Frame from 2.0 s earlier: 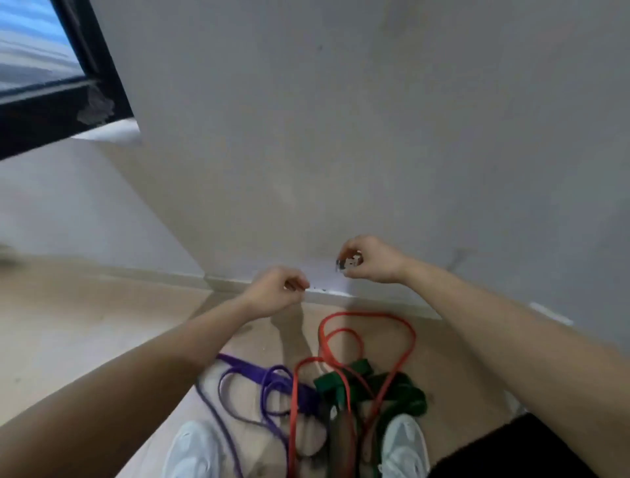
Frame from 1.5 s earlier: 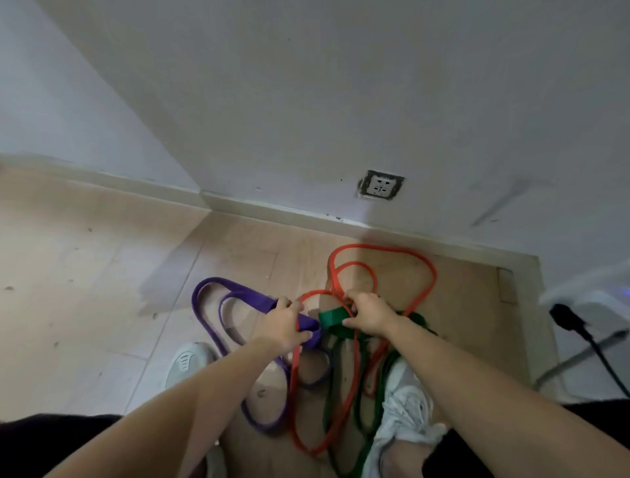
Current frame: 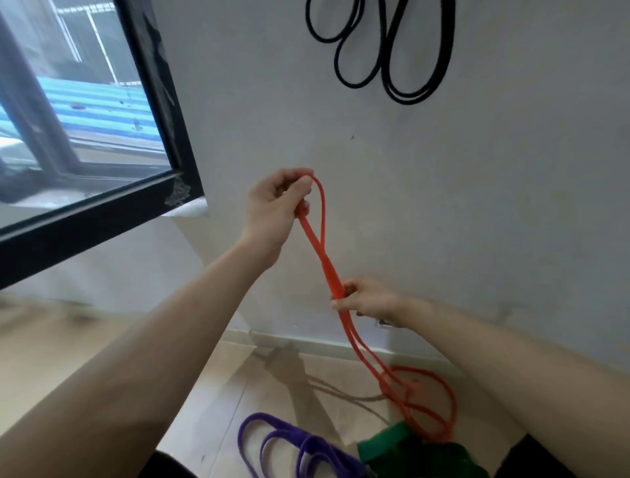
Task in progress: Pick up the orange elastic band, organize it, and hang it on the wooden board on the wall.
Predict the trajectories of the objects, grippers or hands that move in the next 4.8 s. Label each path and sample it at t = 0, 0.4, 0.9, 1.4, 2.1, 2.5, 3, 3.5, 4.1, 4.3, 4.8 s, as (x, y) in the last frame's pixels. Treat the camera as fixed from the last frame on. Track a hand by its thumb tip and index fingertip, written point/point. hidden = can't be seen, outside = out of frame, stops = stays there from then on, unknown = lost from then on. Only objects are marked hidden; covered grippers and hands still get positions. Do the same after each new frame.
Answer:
orange elastic band: (356, 340) (319, 332) (326, 339) (353, 328) (363, 324) (343, 313) (332, 338) (329, 346) (325, 296) (302, 273) (301, 269)
left hand: (304, 183)/(311, 176) (250, 176)/(257, 170) (227, 190)/(233, 185) (251, 238)/(256, 231) (361, 270)/(365, 260) (346, 266)/(349, 262) (329, 254)/(334, 249) (340, 269)/(342, 263) (326, 258)/(330, 253) (302, 231)/(305, 222) (316, 184)/(322, 177)
right hand: (332, 305)/(333, 301) (307, 299)/(302, 306) (325, 322)/(325, 325) (354, 253)/(357, 257) (352, 216)/(353, 216) (392, 193)/(390, 192) (368, 271)/(363, 245) (349, 251)/(349, 258) (425, 183)/(416, 193) (415, 217)/(409, 227) (359, 267)/(354, 249)

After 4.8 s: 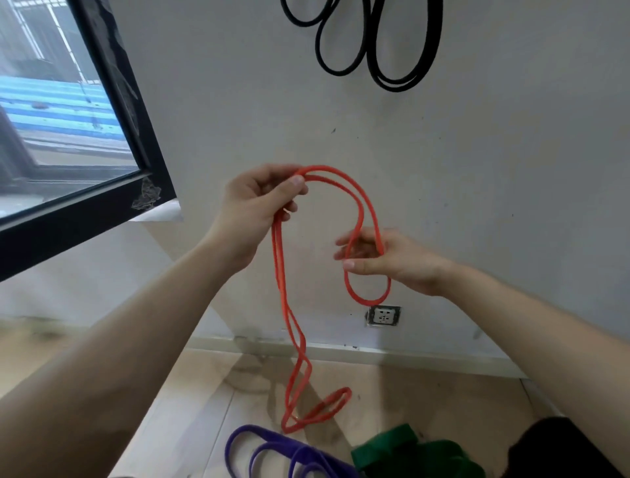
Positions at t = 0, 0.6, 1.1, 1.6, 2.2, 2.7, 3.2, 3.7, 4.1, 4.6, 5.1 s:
orange elastic band: (282, 276) (272, 325) (281, 321) (304, 303) (290, 313) (304, 310) (323, 244) (310, 217) (338, 311) (346, 228) (359, 210)
left hand: (295, 181)/(302, 173) (296, 232)/(302, 226) (307, 249)/(310, 238) (317, 271)/(320, 265) (307, 246)/(310, 240) (322, 275)/(322, 263) (317, 265)/(319, 249) (303, 227)/(311, 218) (329, 261)/(338, 241) (326, 264)/(333, 239) (308, 241)/(316, 229)
right hand: (346, 269)/(340, 249) (327, 255)/(359, 194) (321, 248)/(320, 253) (380, 192)/(374, 195) (361, 277)/(350, 264) (345, 227)/(342, 221) (404, 193)/(397, 189) (380, 242)/(376, 228) (340, 251)/(336, 237) (383, 206)/(379, 194) (414, 217)/(411, 211)

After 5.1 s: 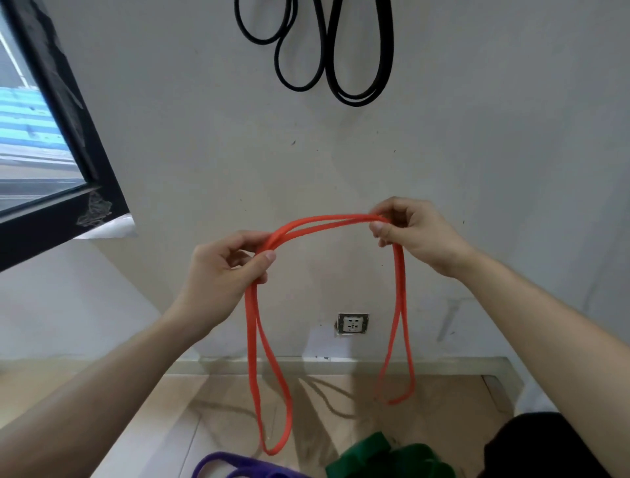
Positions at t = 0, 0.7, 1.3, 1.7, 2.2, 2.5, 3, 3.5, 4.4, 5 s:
orange elastic band: (320, 222) (298, 344) (332, 216) (330, 241) (319, 339) (321, 336) (374, 256) (344, 314) (349, 320) (393, 301)
left hand: (269, 254)/(276, 242) (291, 266)/(297, 250) (286, 285)/(286, 264) (269, 255)/(271, 240) (297, 268)/(298, 251) (294, 282)/(293, 259) (282, 267)/(279, 241) (302, 281)/(302, 253) (306, 316)/(309, 296) (266, 297)/(266, 292)
right hand: (374, 227)/(370, 221) (306, 268)/(301, 253) (379, 187)/(379, 180) (380, 259)/(373, 252) (306, 280)/(299, 253) (305, 258)/(298, 246) (362, 227)/(359, 218) (313, 276)/(305, 260) (330, 245)/(322, 237) (380, 228)/(380, 224)

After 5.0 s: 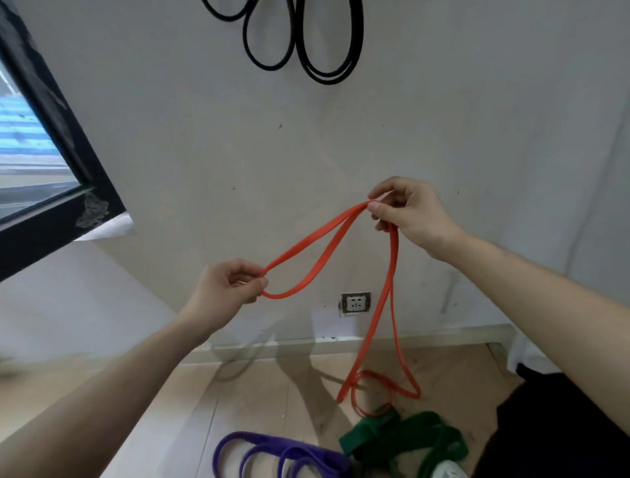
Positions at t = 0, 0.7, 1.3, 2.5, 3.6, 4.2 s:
orange elastic band: (389, 276) (389, 291) (362, 316) (336, 279) (313, 267) (302, 210)
left hand: (265, 282)/(265, 277) (260, 260)/(264, 256) (272, 285)/(277, 265) (230, 242)/(235, 231) (247, 224)/(251, 224) (252, 264)/(254, 252)
right hand: (371, 206)/(372, 201) (374, 221)/(373, 219) (338, 251)/(335, 241) (329, 281)/(327, 275) (329, 294)/(325, 291) (322, 222)/(314, 207)

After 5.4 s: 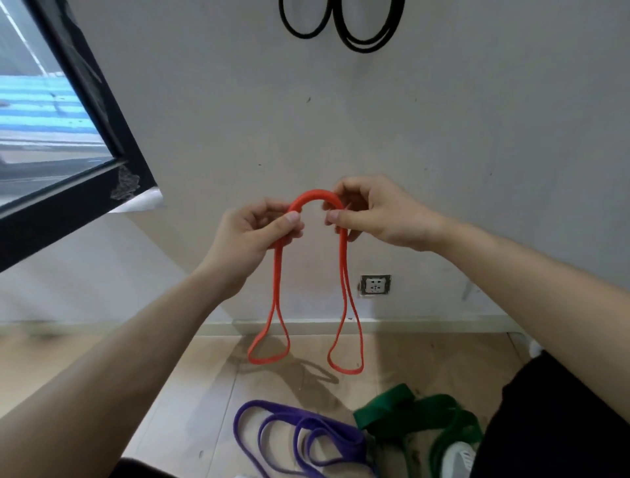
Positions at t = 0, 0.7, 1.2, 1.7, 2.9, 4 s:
orange elastic band: (315, 196) (331, 303) (325, 259) (303, 262) (319, 253) (308, 292)
left hand: (296, 216)/(298, 214) (338, 254)/(335, 229) (332, 272)/(334, 264) (308, 247)/(311, 242) (320, 265)/(325, 255) (323, 239)/(328, 235)
right hand: (329, 217)/(324, 207) (331, 200)/(317, 196) (370, 168)/(357, 163) (407, 202)/(399, 196) (332, 226)/(325, 227) (325, 252)/(316, 232)

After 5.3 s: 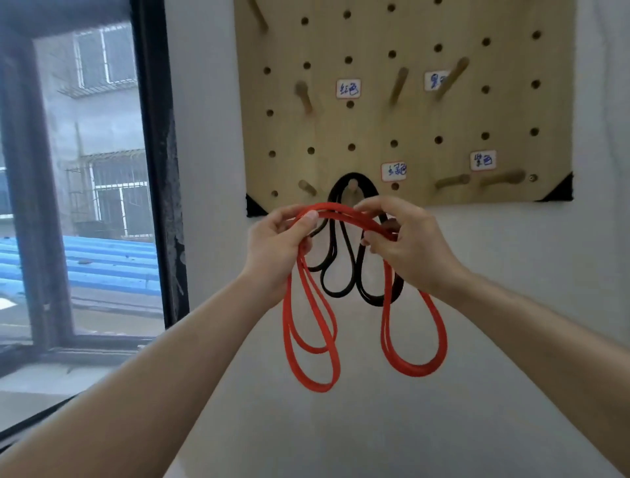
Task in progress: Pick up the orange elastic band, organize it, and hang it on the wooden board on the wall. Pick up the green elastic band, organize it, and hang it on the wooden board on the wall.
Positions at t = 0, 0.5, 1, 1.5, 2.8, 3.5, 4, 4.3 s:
orange elastic band: (340, 217) (299, 171) (301, 188) (314, 289) stops
left hand: (313, 214)/(310, 210) (280, 174)/(279, 173) (295, 202)/(295, 199) (310, 387)/(311, 385) outside (371, 472)/(351, 429) (338, 472)/(331, 459) outside
right hand: (368, 233)/(354, 211) (307, 186)/(305, 162) (310, 209)/(311, 180) (348, 378)/(346, 360) outside (361, 398)/(357, 384) (364, 368)/(355, 368) (368, 406)/(366, 409)

